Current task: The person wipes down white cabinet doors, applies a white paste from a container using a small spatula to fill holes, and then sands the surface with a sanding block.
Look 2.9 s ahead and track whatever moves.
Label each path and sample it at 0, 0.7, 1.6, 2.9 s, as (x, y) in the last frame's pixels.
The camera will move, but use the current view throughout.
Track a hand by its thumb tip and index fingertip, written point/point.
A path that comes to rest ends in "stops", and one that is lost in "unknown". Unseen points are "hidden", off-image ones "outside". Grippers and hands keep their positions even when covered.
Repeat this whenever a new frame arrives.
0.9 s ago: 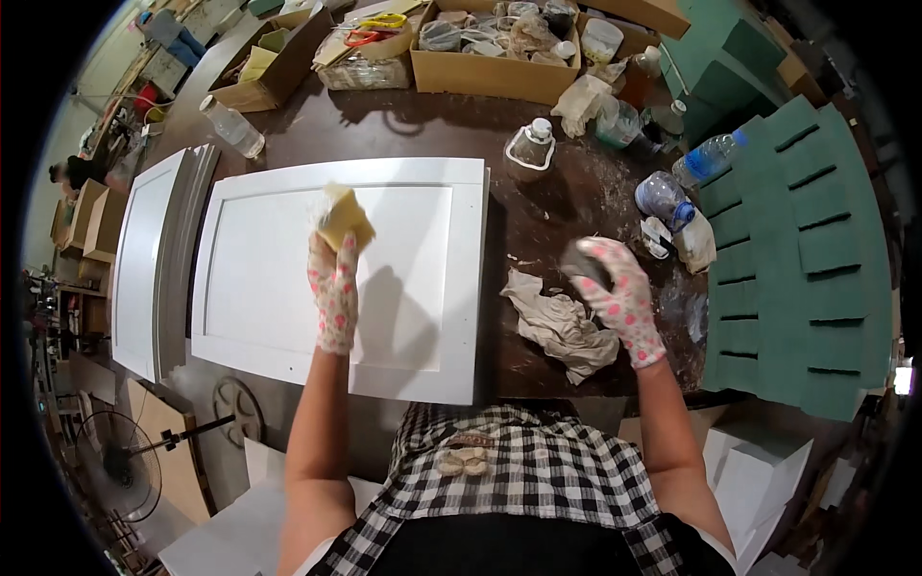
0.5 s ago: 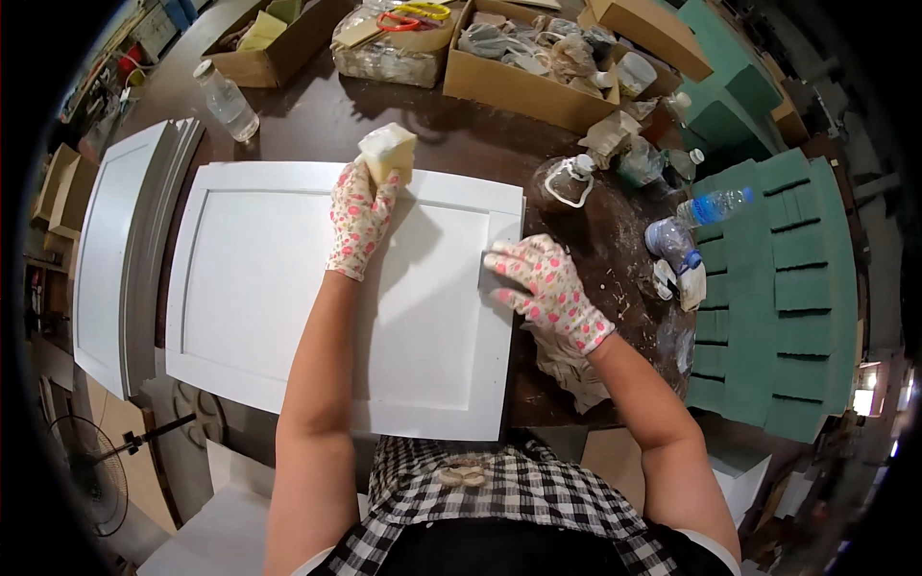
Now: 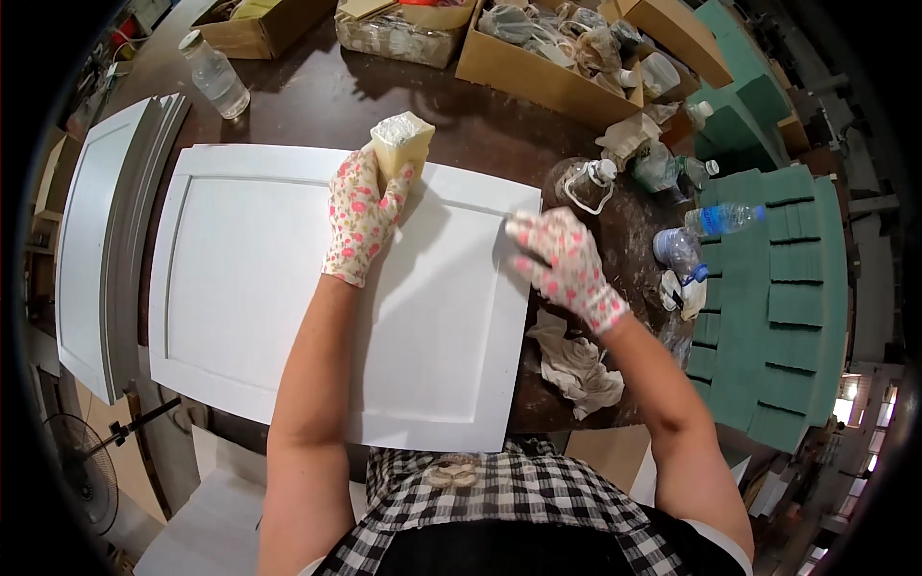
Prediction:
gray sanding block: (516, 245) (499, 281) (512, 209) (504, 220)
left hand: (404, 168)/(386, 154) (393, 166)/(381, 152) (402, 158)/(384, 145) (413, 151)/(388, 144)
right hand: (515, 265)/(511, 230) (502, 302)/(497, 267) (512, 229)/(512, 196) (501, 237)/(503, 204)

